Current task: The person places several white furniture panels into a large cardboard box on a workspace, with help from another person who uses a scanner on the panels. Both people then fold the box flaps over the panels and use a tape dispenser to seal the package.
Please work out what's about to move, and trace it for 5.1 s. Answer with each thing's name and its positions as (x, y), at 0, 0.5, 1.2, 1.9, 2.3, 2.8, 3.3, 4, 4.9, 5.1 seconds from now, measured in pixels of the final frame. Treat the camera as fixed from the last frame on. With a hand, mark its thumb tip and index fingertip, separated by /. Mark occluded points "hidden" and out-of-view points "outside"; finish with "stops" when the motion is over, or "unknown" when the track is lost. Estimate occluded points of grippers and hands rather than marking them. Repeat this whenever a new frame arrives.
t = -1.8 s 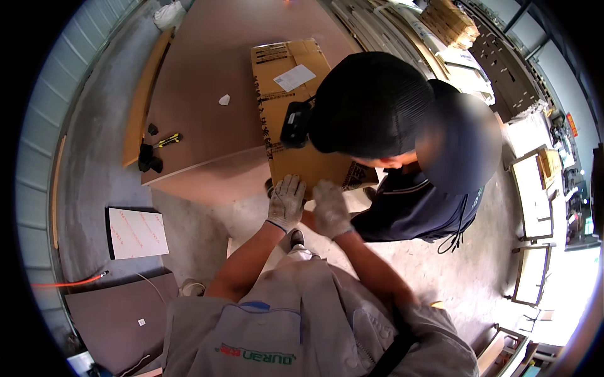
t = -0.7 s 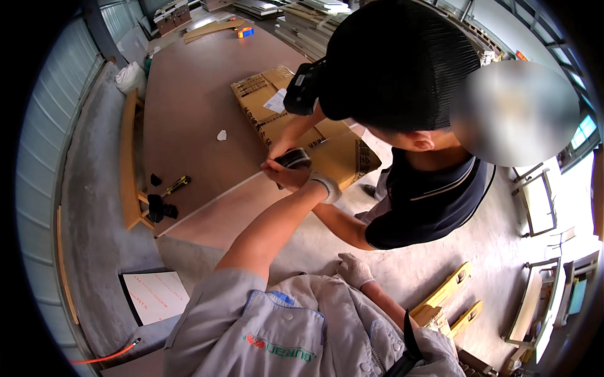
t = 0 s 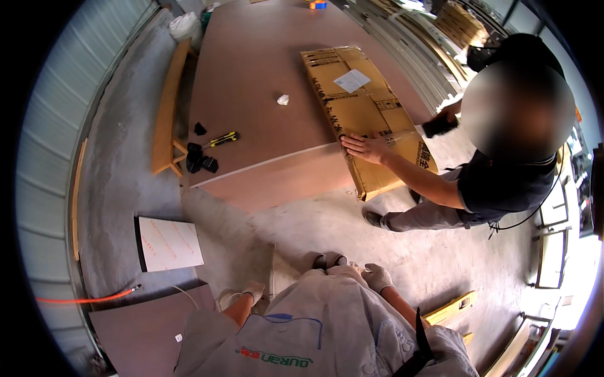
left hand: (262, 286)/(260, 286) (299, 264)/(296, 267) (269, 217)/(267, 217) (273, 214)/(271, 214) (272, 229)/(270, 230) (278, 262)/(277, 261) (284, 257)/(281, 257) (279, 253)/(277, 254) stops
right hand: (363, 273)/(367, 267) (388, 275)/(388, 277) (359, 275)/(356, 278) (337, 277)/(340, 280) (348, 283)/(350, 283) (345, 326)/(346, 328) (348, 311)/(348, 311) (345, 311)/(347, 311) stops

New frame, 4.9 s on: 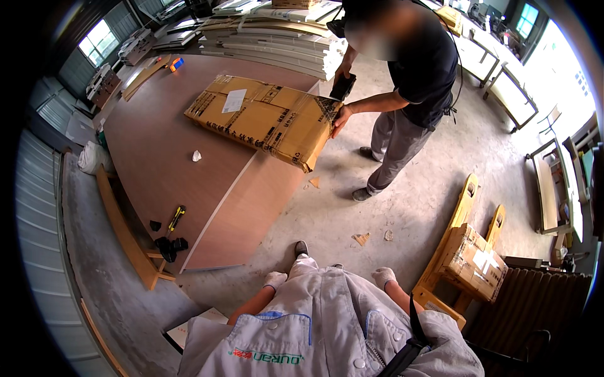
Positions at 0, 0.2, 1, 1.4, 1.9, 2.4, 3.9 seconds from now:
left hand: (284, 275)/(283, 278) (284, 275)/(283, 277) (284, 274)/(282, 276) (284, 276)/(282, 278) (289, 272)/(288, 274) (287, 276)/(281, 274) (284, 259)/(282, 263)
right hand: (371, 274)/(375, 272) (370, 273)/(375, 271) (370, 272)/(374, 271) (369, 272)/(373, 269) (370, 272)/(375, 270) (371, 275)/(375, 274) (342, 242)/(354, 235)

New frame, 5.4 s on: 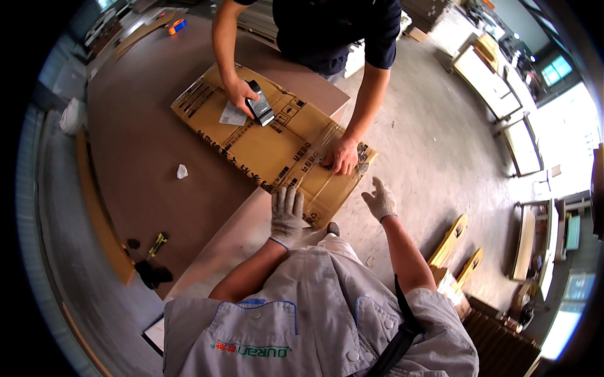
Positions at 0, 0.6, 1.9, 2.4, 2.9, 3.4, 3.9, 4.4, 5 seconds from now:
black handheld tape dispenser: (259, 104) (259, 104) (259, 104) (259, 104) (259, 104) (259, 104) (259, 104) (259, 104) (299, 59)
left hand: (321, 225)/(300, 194) (329, 220)/(307, 213) (314, 223)/(306, 222) (305, 207)/(308, 202) (300, 217)/(299, 211) (317, 221)/(292, 214) (326, 209)/(290, 191) (318, 191)/(289, 178) (318, 187)/(293, 177)
right hand: (363, 196)/(373, 181) (361, 177)/(364, 149) (360, 177)/(363, 147) (351, 144)/(345, 148) (377, 141)/(358, 149) (368, 141)/(352, 150) (352, 127)/(350, 130) (312, 60)/(307, 44) (310, 56)/(297, 36)

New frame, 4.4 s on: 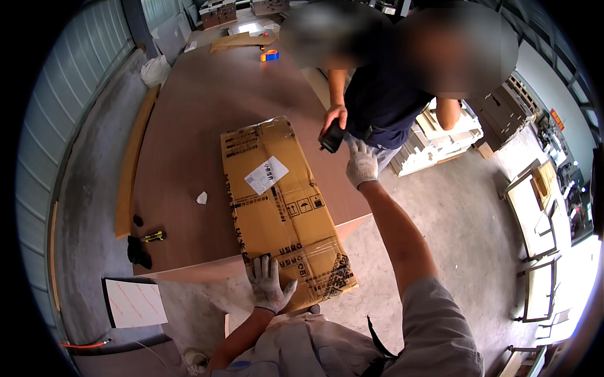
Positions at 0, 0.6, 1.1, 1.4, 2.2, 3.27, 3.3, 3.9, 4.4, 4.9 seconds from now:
black handheld tape dispenser: (332, 136) (315, 170) (229, 339) (232, 374) (287, 331) (380, 263) (381, 261) (376, 246) (383, 264) (373, 240)
left hand: (293, 283)/(274, 261) (294, 281)/(277, 261) (233, 298)/(253, 303) (249, 347)/(252, 349) (260, 276)/(260, 273) (333, 318)/(334, 309) (351, 319)/(351, 312) (359, 290)/(351, 281) (358, 256)/(340, 240) (359, 271)/(364, 262)
right hand: (350, 161)/(352, 142) (337, 165)/(328, 142) (269, 328)/(284, 305) outside/(275, 366) (310, 332)/(316, 328) (384, 270)/(386, 267) (384, 269)/(386, 265) (376, 256)/(376, 253) (370, 270)/(378, 274) (364, 258)/(376, 250)

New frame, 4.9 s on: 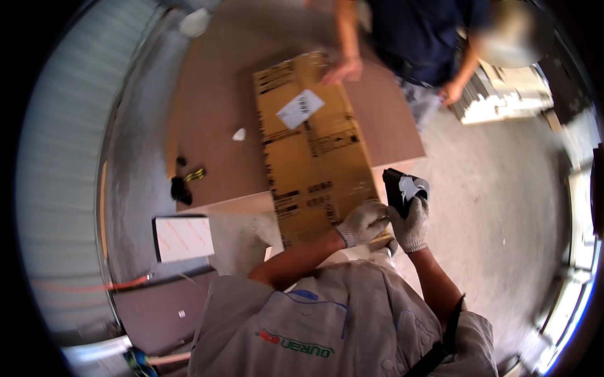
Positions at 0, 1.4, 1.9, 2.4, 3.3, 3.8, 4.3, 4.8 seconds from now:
flat brown cardboard box with white label: (314, 151) (323, 156) (326, 159) (371, 376) stops
black handheld tape dispenser: (403, 190) (175, 163) hidden hidden hidden hidden hidden hidden
left hand: (384, 224)/(392, 214) (290, 208)/(306, 209) (293, 191)/(308, 192) (327, 193)/(335, 203) outside outside outside outside
right hand: (393, 209)/(408, 203) (354, 241)/(363, 242) (379, 322)/(375, 323) (339, 315)/(342, 318) (352, 347)/(346, 347) (355, 370)/(347, 367) outside/(370, 376) (379, 350)/(375, 351)

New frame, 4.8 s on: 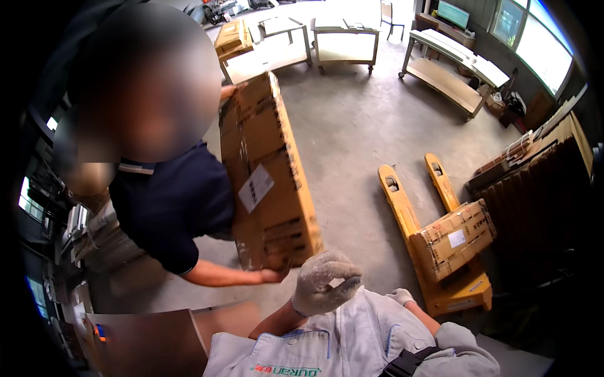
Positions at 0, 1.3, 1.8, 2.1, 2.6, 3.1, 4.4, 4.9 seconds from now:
left hand: (359, 285)/(359, 276) (284, 284)/(281, 276) (273, 242)/(272, 236) (268, 177)/(266, 174) (276, 117)/(275, 121) (285, 48)/(285, 48) (279, 36)/(271, 33) (296, 25)/(292, 24)
right hand: (387, 296)/(393, 295) (351, 279)/(359, 280) (327, 237)/(334, 238) (331, 193)/(339, 199) (320, 111)/(326, 116) (332, 111)/(338, 118) (300, 28)/(297, 25) (329, 21)/(335, 21)

